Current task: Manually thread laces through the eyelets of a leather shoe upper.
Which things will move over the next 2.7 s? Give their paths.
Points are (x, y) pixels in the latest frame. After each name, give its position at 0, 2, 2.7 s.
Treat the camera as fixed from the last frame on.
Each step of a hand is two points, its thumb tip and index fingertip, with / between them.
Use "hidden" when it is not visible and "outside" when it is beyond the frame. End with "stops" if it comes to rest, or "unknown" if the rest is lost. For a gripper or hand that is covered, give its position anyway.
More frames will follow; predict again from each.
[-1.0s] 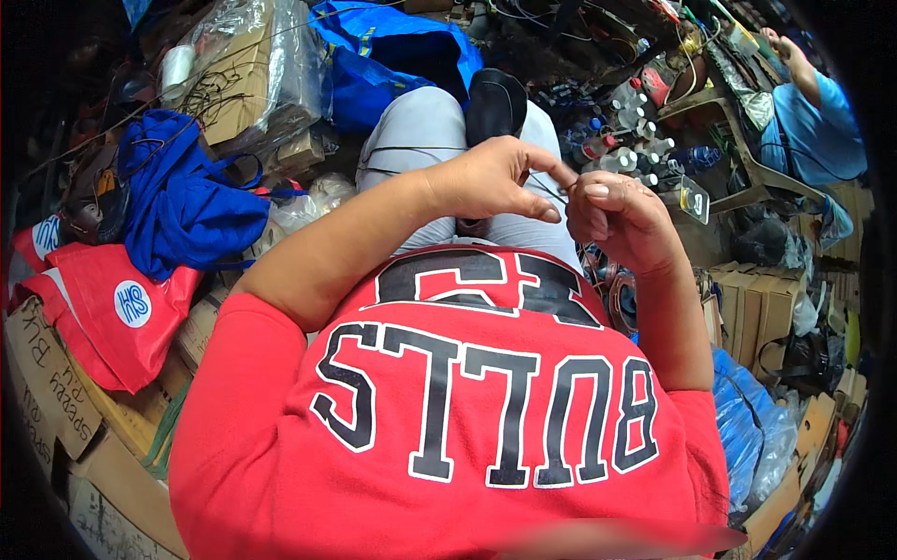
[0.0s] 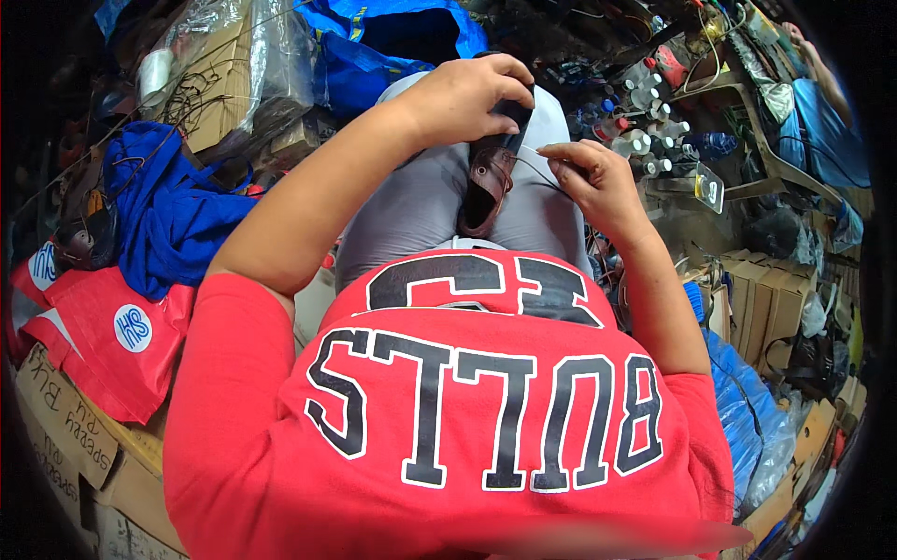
left hand: (513, 123)/(531, 102) (502, 127)/(519, 123) (487, 139)/(514, 143)
right hand: (557, 168)/(548, 156) (544, 150)/(529, 141) (540, 167)/(533, 154)

